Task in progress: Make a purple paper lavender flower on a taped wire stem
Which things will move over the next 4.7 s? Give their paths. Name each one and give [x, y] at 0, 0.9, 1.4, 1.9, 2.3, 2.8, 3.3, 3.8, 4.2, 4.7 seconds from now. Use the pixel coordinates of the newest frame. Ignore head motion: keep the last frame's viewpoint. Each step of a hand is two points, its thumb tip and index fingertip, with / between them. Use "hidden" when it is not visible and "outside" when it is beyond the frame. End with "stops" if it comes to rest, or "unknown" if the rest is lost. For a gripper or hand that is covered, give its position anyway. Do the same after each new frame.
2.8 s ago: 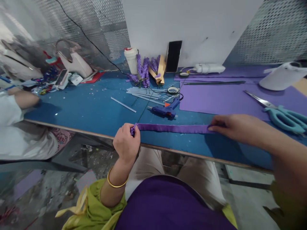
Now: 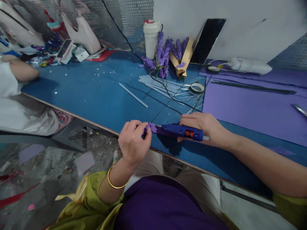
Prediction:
blue hot glue gun: [181, 132] [191, 133] [187, 132] [187, 133] [201, 126] [188, 120] [211, 149] stops
purple paper strip flower on wire stem: [152, 128] [154, 129] [154, 129] [154, 129] [155, 129] [155, 132] [161, 135] hidden hidden hidden
left hand: [147, 127]/[148, 125] [147, 127]/[147, 124] [146, 127]/[148, 125] [147, 127]/[148, 125] [146, 127]/[147, 126] [146, 131]/[147, 129] [149, 134]/[158, 128] unknown
right hand: [177, 139]/[183, 134] [187, 138]/[189, 138] [183, 136]/[184, 137] [184, 137]/[185, 138] [194, 133]/[195, 129] [197, 125]/[187, 118] [223, 149]/[200, 145] unknown

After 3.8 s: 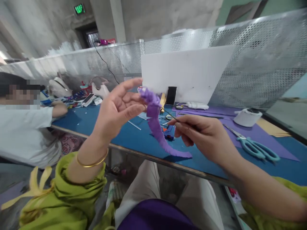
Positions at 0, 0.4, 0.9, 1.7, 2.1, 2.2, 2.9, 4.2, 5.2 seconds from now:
purple paper strip flower on wire stem: [153, 111] [150, 123] [156, 144] [163, 152] [162, 149] [161, 148] [159, 145] [165, 149] [163, 151]
left hand: [147, 109]/[147, 95] [147, 127]/[148, 131] [155, 145]/[154, 153] [162, 152]/[161, 157] [162, 151]/[161, 156] [162, 152]/[162, 156] [162, 150]/[160, 156] [165, 151]/[164, 155] [164, 156]/[161, 163]
right hand: [175, 125]/[169, 127] [164, 147]/[157, 146] [161, 140]/[156, 133] [159, 142]/[163, 145] [159, 140]/[164, 145] [159, 140]/[164, 145] [159, 139]/[162, 143] [165, 143]/[169, 146] [162, 145]/[171, 151]

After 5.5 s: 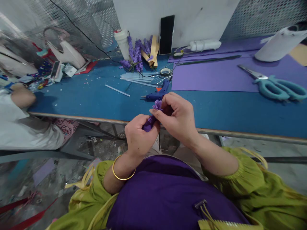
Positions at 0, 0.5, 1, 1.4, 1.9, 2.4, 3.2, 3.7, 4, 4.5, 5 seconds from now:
purple paper strip flower on wire stem: [153, 116] [155, 113] [153, 112] [159, 117] [156, 113] [156, 114] [155, 112] [142, 106] [140, 111] [141, 115] [140, 110]
left hand: [156, 120]/[153, 129] [159, 120]/[153, 128] [156, 120]/[152, 128] [152, 121]/[152, 133] [158, 123]/[153, 132] [158, 120]/[156, 127] [156, 112]/[157, 116] [144, 105]/[141, 107] [138, 105]/[136, 107] [139, 112]/[141, 109] [135, 105]/[136, 104]
right hand: [153, 109]/[166, 114] [152, 109]/[165, 115] [149, 115]/[152, 111] [156, 114]/[162, 116] [152, 112]/[166, 115] [151, 108]/[162, 112] [152, 104]/[152, 107] [141, 123]/[147, 122] [149, 112]/[148, 114] [150, 105]/[148, 109] [149, 114]/[148, 114]

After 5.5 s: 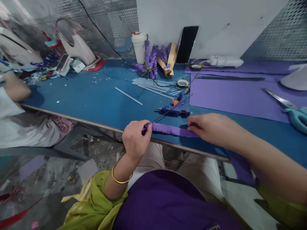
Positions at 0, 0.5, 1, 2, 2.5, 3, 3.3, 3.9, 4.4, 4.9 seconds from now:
blue hot glue gun: [175, 111] [174, 109] [192, 117] [171, 116] [171, 116] [174, 116] [178, 116] [179, 117] [184, 118] [190, 120]
purple paper strip flower on wire stem: [156, 128] [155, 125] [154, 125] stops
right hand: [192, 125]/[194, 128] [188, 105]/[172, 104] [196, 114]/[186, 115] [171, 124]/[171, 120] [170, 124]/[172, 120] [173, 124]/[175, 120] [177, 124]/[179, 121] [177, 125]/[179, 121] [182, 126]/[184, 123] [195, 122]/[183, 116]

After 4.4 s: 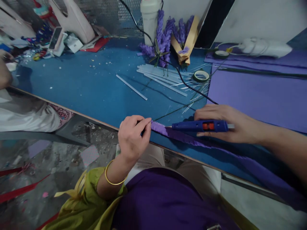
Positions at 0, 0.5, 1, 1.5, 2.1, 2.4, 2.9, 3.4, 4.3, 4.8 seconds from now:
blue hot glue gun: [201, 126] [208, 128] [203, 104] [193, 108] [202, 111] stops
purple paper strip flower on wire stem: [158, 128] [158, 127] [145, 132] [125, 153] [212, 200] [222, 208] [244, 172] [219, 162] [226, 168] [219, 158]
left hand: [149, 123]/[152, 120] [150, 124]/[151, 119] [135, 128]/[137, 125] [110, 150]/[115, 144] [221, 196]/[223, 199] [219, 196]/[238, 195] [261, 177]/[245, 161] [224, 167]/[214, 170] [216, 171]/[212, 179] [212, 169]/[205, 176]
right hand: [196, 135]/[200, 131] [214, 130]/[200, 122] [214, 107]/[201, 97] [212, 107]/[193, 96] [234, 210]/[220, 196] [240, 224]/[225, 202] [265, 189]/[248, 179] [232, 177]/[228, 173] [236, 178]/[233, 170] [218, 162]/[230, 167]

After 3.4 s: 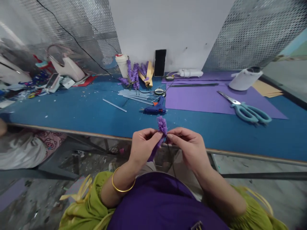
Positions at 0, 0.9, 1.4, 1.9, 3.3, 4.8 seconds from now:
purple paper strip flower on wire stem: [163, 131] [163, 131] [162, 129] [160, 129] [159, 126] [159, 122]
left hand: [164, 132]/[163, 138] [160, 135]/[162, 142] [161, 136]/[160, 143] [159, 136]/[159, 142] [158, 137]/[157, 144] [159, 133]/[159, 136]
right hand: [167, 135]/[168, 136] [163, 132]/[165, 130] [161, 130]/[167, 131] [160, 131]/[165, 130] [157, 126]/[163, 131] [158, 123]/[163, 125]

